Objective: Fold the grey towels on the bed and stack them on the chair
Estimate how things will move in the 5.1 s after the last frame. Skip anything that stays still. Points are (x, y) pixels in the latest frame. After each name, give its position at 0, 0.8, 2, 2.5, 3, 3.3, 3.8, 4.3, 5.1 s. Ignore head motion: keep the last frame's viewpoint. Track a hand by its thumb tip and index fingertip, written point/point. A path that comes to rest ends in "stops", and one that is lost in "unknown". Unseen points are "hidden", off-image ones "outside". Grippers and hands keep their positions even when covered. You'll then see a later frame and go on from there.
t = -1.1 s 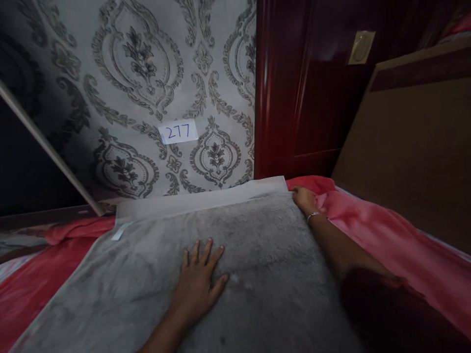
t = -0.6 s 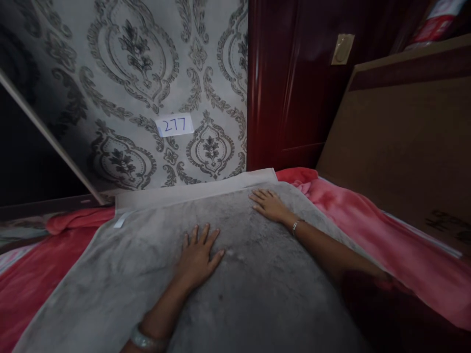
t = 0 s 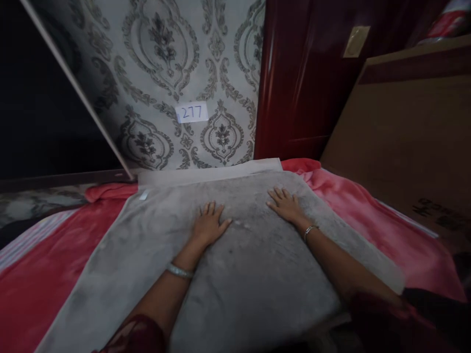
left hand: (231, 220)/(223, 206) (161, 224)/(157, 220) (148, 230)/(142, 226) (114, 291)/(113, 266) (133, 273)/(133, 253) (191, 247)/(190, 227) (189, 244)/(189, 227) stops

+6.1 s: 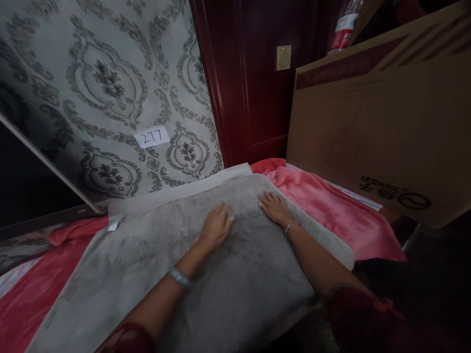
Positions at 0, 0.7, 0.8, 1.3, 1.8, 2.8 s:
left hand: (230, 217)/(227, 206) (212, 221)/(208, 211) (183, 232)/(178, 223) (60, 299)/(53, 293) (129, 286)/(132, 267) (131, 290)/(140, 265)
right hand: (259, 204)/(258, 196) (261, 205)/(258, 198) (262, 205)/(259, 198) (263, 206)/(261, 199) (205, 281)/(201, 257) outside/(142, 341)

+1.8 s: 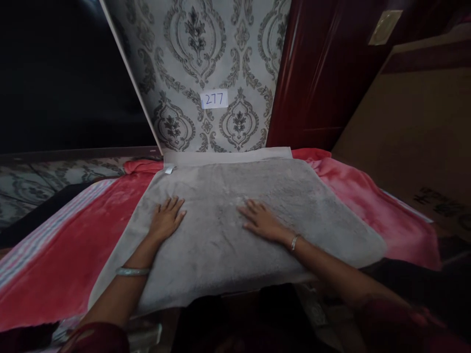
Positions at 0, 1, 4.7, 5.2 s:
grey plush towel: (232, 211) (232, 211) (247, 211) (239, 204)
left hand: (182, 212)/(183, 200) (185, 214)/(189, 201) (143, 210)/(146, 201) (170, 208)/(171, 203)
right hand: (242, 225)/(238, 209) (217, 252)/(204, 242) unknown

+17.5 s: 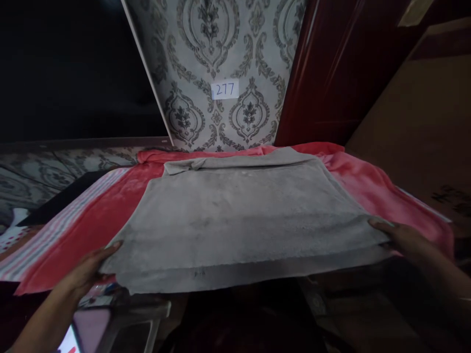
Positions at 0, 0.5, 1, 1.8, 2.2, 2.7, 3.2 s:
grey plush towel: (241, 211) (249, 209) (254, 207) (251, 208) (246, 209) (240, 207) (244, 203)

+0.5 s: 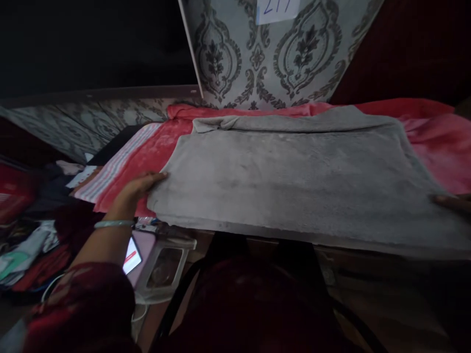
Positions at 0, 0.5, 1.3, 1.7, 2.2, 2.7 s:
grey plush towel: (279, 175) (284, 175) (282, 174) (275, 175) (268, 172) (272, 168)

